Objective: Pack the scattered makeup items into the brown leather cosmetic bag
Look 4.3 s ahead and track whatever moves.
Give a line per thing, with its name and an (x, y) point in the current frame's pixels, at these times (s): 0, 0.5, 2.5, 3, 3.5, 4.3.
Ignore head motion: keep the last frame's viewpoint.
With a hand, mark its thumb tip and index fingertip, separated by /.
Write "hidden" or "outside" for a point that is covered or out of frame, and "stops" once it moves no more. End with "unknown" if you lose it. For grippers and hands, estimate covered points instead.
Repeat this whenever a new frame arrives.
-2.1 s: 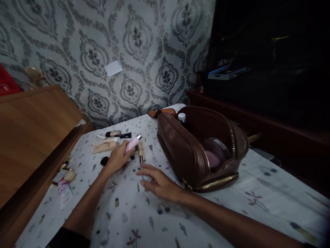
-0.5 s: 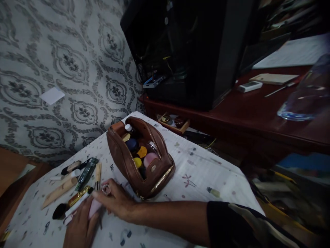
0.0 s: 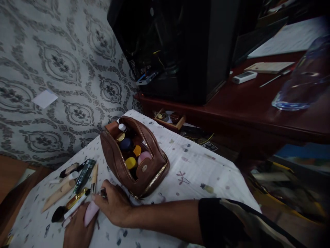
pink tube with silver cap: (93, 209) (86, 213) (101, 199) (101, 199) (91, 206) (90, 206)
right hand: (92, 200)/(100, 197) (86, 209)/(85, 195) unknown

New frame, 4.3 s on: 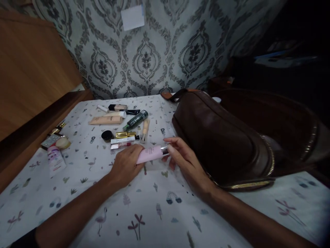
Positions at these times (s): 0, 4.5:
left hand: (141, 157)/(143, 155) (240, 153)/(249, 124)

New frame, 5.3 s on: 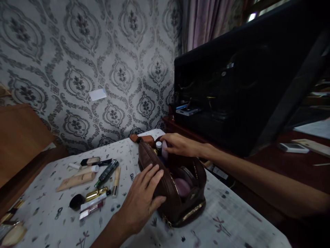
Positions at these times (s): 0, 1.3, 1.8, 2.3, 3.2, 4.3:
dark green bottle: (107, 174) (107, 174) (107, 174) (107, 174) (107, 171) (116, 182)
left hand: (160, 194)/(164, 172) (135, 219)/(137, 196) unknown

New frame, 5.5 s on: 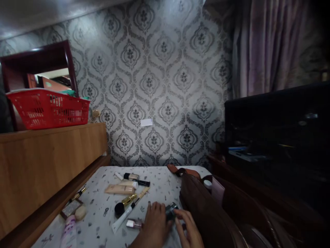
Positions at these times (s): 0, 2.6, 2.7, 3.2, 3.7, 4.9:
dark green bottle: (169, 211) outside outside outside outside hidden
left hand: (169, 220)/(165, 207) outside/(165, 245) outside/(164, 247) outside outside outside
right hand: (177, 219)/(172, 211) outside outside outside outside outside

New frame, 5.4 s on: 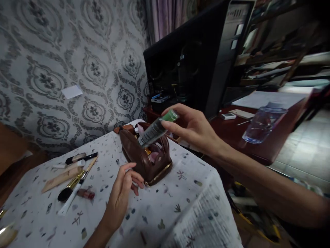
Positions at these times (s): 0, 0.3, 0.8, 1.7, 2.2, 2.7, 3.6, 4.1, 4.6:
dark green bottle: (156, 129) (152, 128) (148, 129) (147, 137) (146, 138) (146, 139) (147, 139) (146, 136) (144, 134)
left hand: (129, 170)/(135, 165) (130, 178)/(135, 176) (127, 179)/(133, 178) (129, 179)/(135, 182) (130, 181)/(137, 184) (133, 184)/(138, 188) (134, 184)/(138, 190) (134, 184)/(139, 190) (125, 182)/(132, 185)
right hand: (160, 122)/(162, 119) (151, 125)/(153, 121) (146, 131)/(146, 126) (145, 133)/(145, 130) (144, 133)/(145, 129) (138, 127)/(141, 127) (143, 133)/(144, 128) (138, 128)/(141, 128) (128, 136)/(129, 136)

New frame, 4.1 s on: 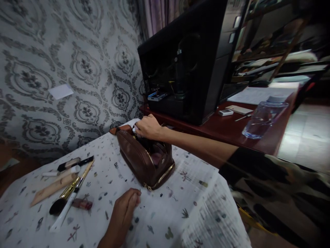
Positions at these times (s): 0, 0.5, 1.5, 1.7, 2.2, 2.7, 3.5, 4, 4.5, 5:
slim black tube: (86, 161) (86, 161) (86, 161) (88, 161) (95, 161) (93, 162) (109, 156) (110, 161) (109, 169) (101, 186)
left hand: (136, 191)/(141, 197) (125, 190)/(133, 193) (88, 171)/(87, 162) (95, 165)/(91, 159) (100, 167)/(97, 158) (85, 174)/(88, 171) (105, 160)/(104, 158) (107, 169)/(106, 163) (98, 177)/(101, 170) (100, 193)/(101, 187)
right hand: (137, 129)/(140, 128) (127, 139)/(127, 138) (105, 198)/(102, 202) (105, 199)/(103, 204) (106, 199)/(101, 203) (110, 200)/(103, 205) (107, 202)/(104, 203) (108, 199)/(103, 201) (112, 189)/(108, 191) (113, 188)/(105, 179)

